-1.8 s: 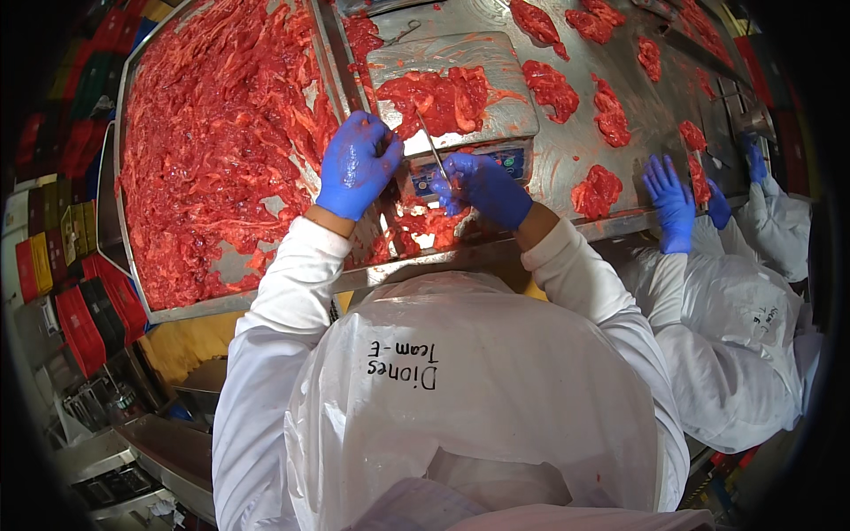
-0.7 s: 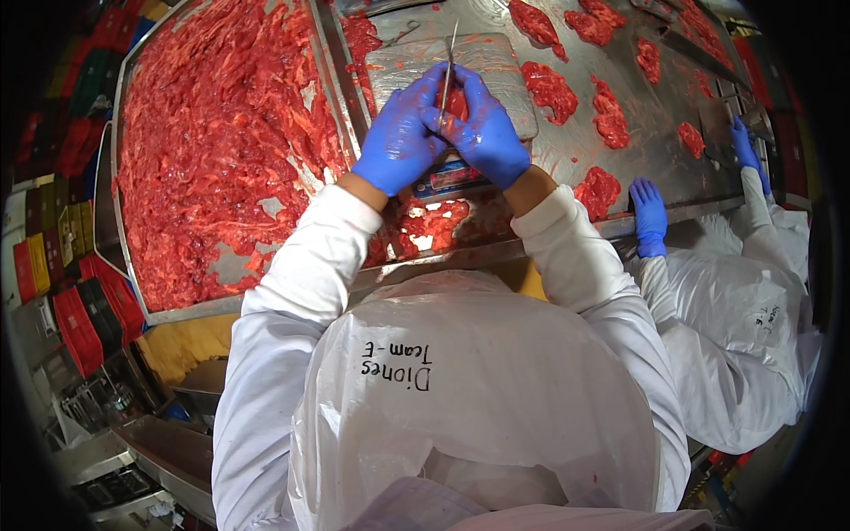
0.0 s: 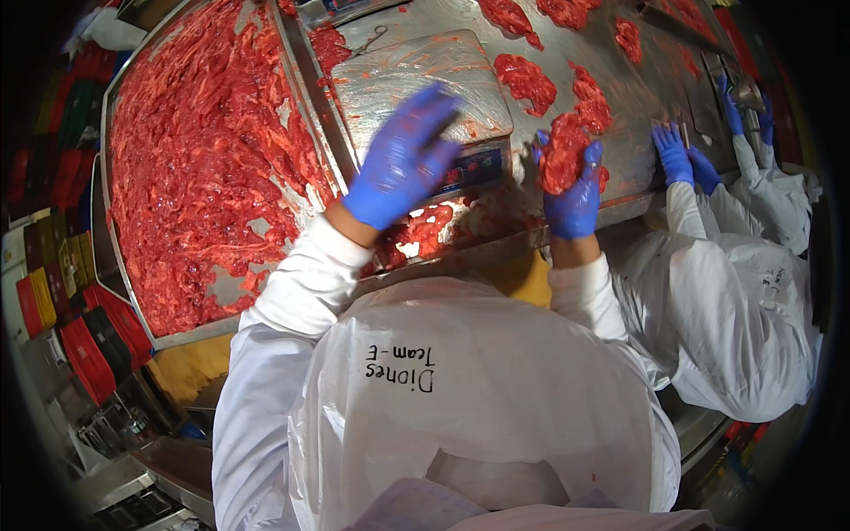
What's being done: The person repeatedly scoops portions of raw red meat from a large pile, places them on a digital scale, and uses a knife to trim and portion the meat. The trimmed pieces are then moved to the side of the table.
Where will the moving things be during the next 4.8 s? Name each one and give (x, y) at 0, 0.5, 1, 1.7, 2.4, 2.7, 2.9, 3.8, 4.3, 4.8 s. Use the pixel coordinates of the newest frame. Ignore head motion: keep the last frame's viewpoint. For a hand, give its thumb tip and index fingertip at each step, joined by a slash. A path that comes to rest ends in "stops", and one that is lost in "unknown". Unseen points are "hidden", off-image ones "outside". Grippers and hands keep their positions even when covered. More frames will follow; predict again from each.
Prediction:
metal scissors: (545, 159) (507, 209) (494, 214) (483, 216) (486, 218) (484, 213) (486, 215) (483, 112) (496, 221) (496, 196)
raw meat portion: (563, 153) (532, 159) stops
raw meat portion: hidden hidden (314, 148) (319, 193) (363, 243) (407, 126) (389, 116) stops
left hand: (447, 141)/(453, 102) (312, 149)/(302, 139) (321, 157)/(309, 143) (324, 195)/(319, 182) (360, 266)/(379, 246) (390, 134)/(394, 106) (266, 147)/(260, 134) (360, 230)/(371, 213) (344, 288)/(328, 275) (327, 180)/(330, 174)
right hand: (590, 140)/(561, 127) (495, 210)/(521, 170) (479, 235)/(496, 182) (474, 232)/(492, 181) (475, 229)/(494, 180) (482, 225)/(492, 179) (482, 225)/(494, 180) (474, 152)/(456, 139) (492, 236)/(484, 214) (483, 233)/(476, 208)

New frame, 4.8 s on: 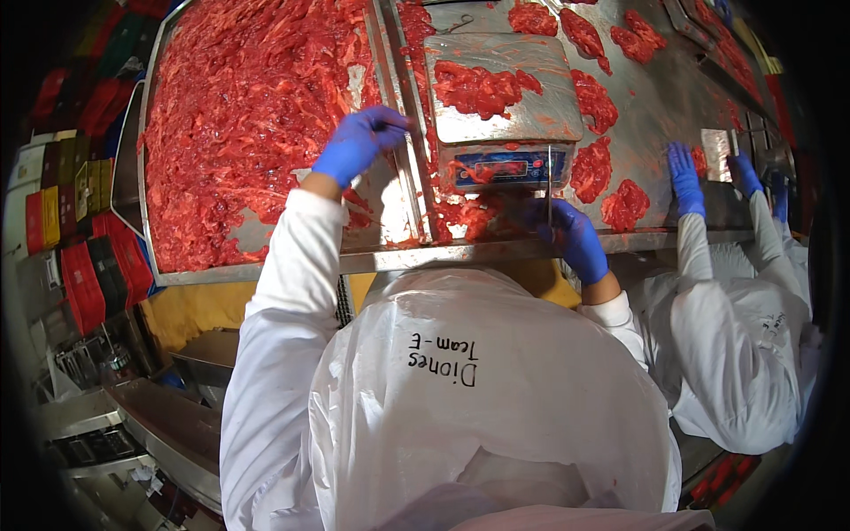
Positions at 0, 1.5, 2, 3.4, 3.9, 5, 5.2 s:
metal scissors: (550, 196) (567, 197) (508, 156) (555, 159) (555, 208) (486, 177) (512, 177)
left hand: (393, 144)/(396, 139) (394, 114)/(397, 109) (442, 135)/(440, 126) (382, 136)/(377, 108) (369, 165)/(371, 140) (374, 171)/(372, 147) (377, 176)/(377, 152)
right hand: (532, 229)/(528, 204) (553, 213)/(544, 202) (506, 188)/(491, 187) (549, 178)/(538, 160) (576, 215)/(567, 205) (499, 200)/(498, 180) (521, 208)/(519, 189)

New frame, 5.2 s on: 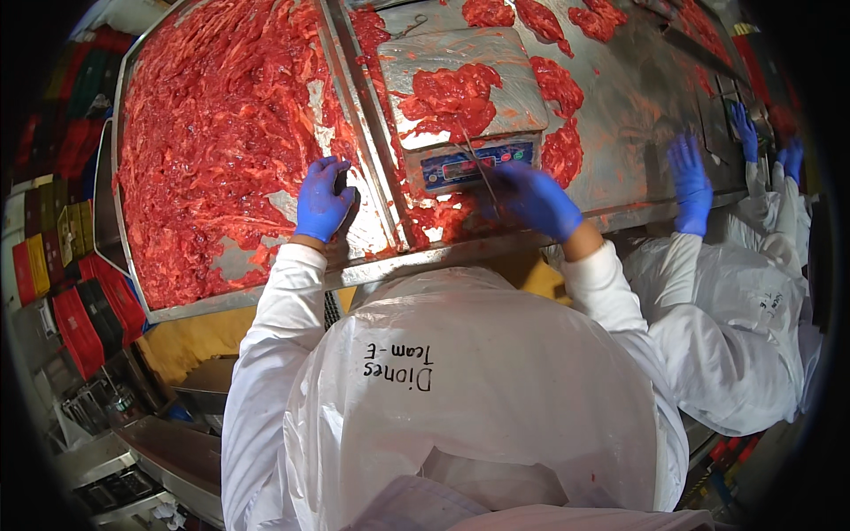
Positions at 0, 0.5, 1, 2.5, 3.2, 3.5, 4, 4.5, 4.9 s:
metal scissors: (481, 173) (476, 85) (401, 73) (508, 190) (499, 186) (498, 180) (554, 160) (578, 94) (483, 74)
raw meat portion: (452, 100) (466, 82) (489, 82) (609, 135) (609, 135) hidden hidden hidden hidden
raw meat portion: hidden hidden hidden (360, 199) (367, 86) (487, 77) (470, 85) (470, 85) (490, 83)
left hand: (346, 189)/(344, 165) (435, 125)/(446, 63) (353, 180)/(347, 143) (342, 202)/(342, 186) (362, 114)/(374, 77) (442, 85)/(438, 52) (345, 153)/(344, 145) (423, 138)/(391, 75) (497, 125)/(490, 63)
right hand: (493, 203)/(489, 184) (464, 132)/(460, 115) (395, 123)/(415, 68) (505, 219)/(513, 203) (497, 219)/(509, 206) (494, 219)/(509, 210) (529, 179)/(529, 171) (521, 107)/(544, 90) (467, 97)/(497, 50)

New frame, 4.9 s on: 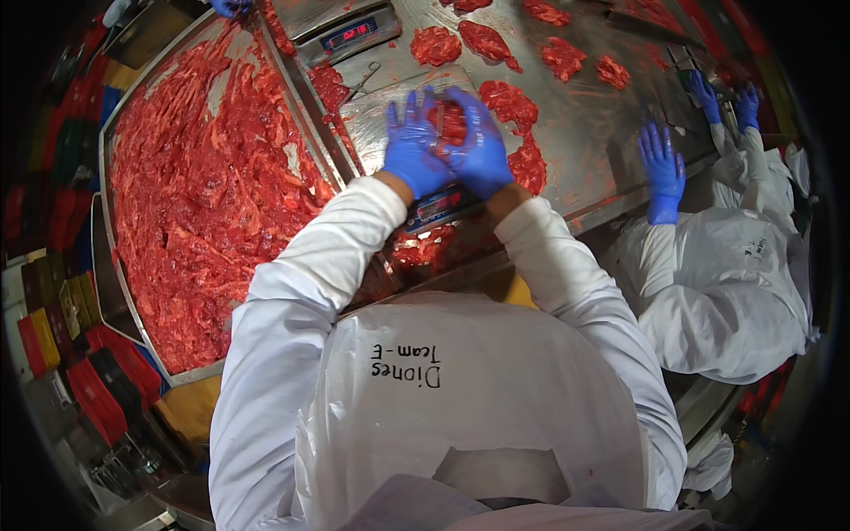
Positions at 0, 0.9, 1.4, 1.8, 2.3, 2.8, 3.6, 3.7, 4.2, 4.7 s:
metal scissors: (441, 117) (475, 222) (474, 216) (471, 227) (471, 231) (487, 224) (439, 162) (447, 120) (501, 162) (553, 159)
raw meat portion: (449, 122) (559, 127) stops
raw meat portion: hidden (333, 253) (437, 130) (433, 127) (433, 127) (433, 127) (433, 127) (418, 119) (436, 124) (436, 124)
left hand: (462, 160)/(446, 102) (323, 261)/(323, 256) (394, 141)/(384, 117) (356, 226)/(338, 195) (394, 262)/(394, 244) (366, 210)/(355, 177) (363, 191)/(357, 177) (362, 204)/(356, 191) (398, 241)/(403, 234) (343, 190)/(315, 164)
right hand: (429, 141)/(450, 90) (471, 247)/(481, 231) (473, 246)/(478, 225) (467, 253)/(481, 235) (465, 256)/(479, 233) (479, 237)/(479, 219) (442, 172)/(432, 156) (436, 150)/(434, 124) (492, 192)/(480, 181) (523, 170)/(538, 152)

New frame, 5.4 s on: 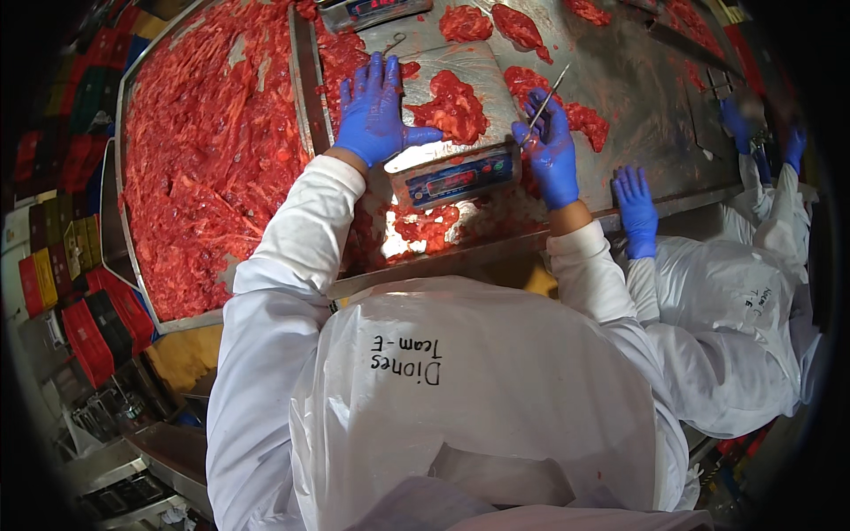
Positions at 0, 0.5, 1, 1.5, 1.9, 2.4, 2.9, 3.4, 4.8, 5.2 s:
metal scissors: (545, 104) (534, 155) (366, 183) (565, 112) (511, 221) (509, 227) (509, 217) (507, 206) (452, 156) (472, 170)
raw meat portion: (450, 109) (453, 108) (453, 108) (590, 103) (580, 74) (580, 74) hidden hidden hidden hidden
raw meat portion: hidden hidden (344, 59) (344, 59) (356, 88) (360, 79) (370, 180) (390, 175) (436, 110) (436, 110)
left hand: (437, 133)/(398, 57) (324, 128)/(316, 110) (335, 137)/(333, 96) (342, 150)/(343, 129) (379, 64)/(377, 51) (368, 59)/(361, 45) (383, 190)/(375, 168) (376, 192)/(394, 175) (381, 171)/(382, 159) (397, 158)/(394, 142)
right hand: (517, 124)/(539, 95) (523, 180)/(521, 161) (385, 219)/(375, 158) (543, 119)/(567, 107) (495, 237)/(511, 224) (496, 239)/(511, 213) (498, 233)/(511, 212) (496, 224)/(507, 202) (457, 184)/(460, 187) (477, 202)/(468, 204)

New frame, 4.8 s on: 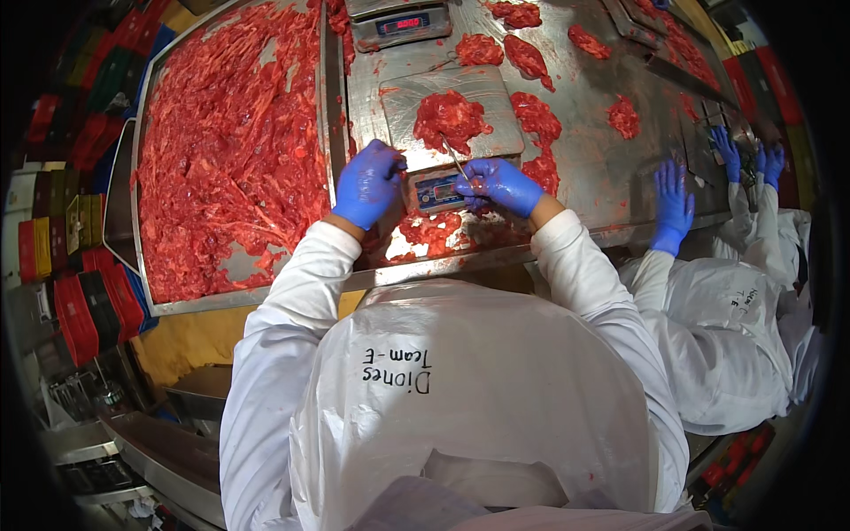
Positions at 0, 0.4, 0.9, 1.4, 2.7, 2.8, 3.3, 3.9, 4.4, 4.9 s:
metal scissors: (458, 166) (474, 181) (449, 167) (442, 171) (463, 120) (466, 132) (442, 178) (434, 169) (456, 225) (449, 135)
left hand: (392, 175)/(394, 165) (408, 163)/(407, 149) (422, 178)/(423, 167) (408, 182)/(409, 170) (425, 145)/(430, 108) (423, 146)/(431, 122) (412, 152)/(408, 148) (406, 159)/(403, 151) (304, 198)/(298, 186) (383, 138)/(387, 101)
right hand: (461, 191)/(463, 196) (478, 210)/(469, 212) (462, 195)/(463, 201) (442, 190)/(449, 196) (458, 159)/(456, 155) (457, 166)/(455, 163) (451, 207)/(441, 208) (434, 182)/(436, 192) (459, 246)/(453, 243) (445, 168)/(434, 140)

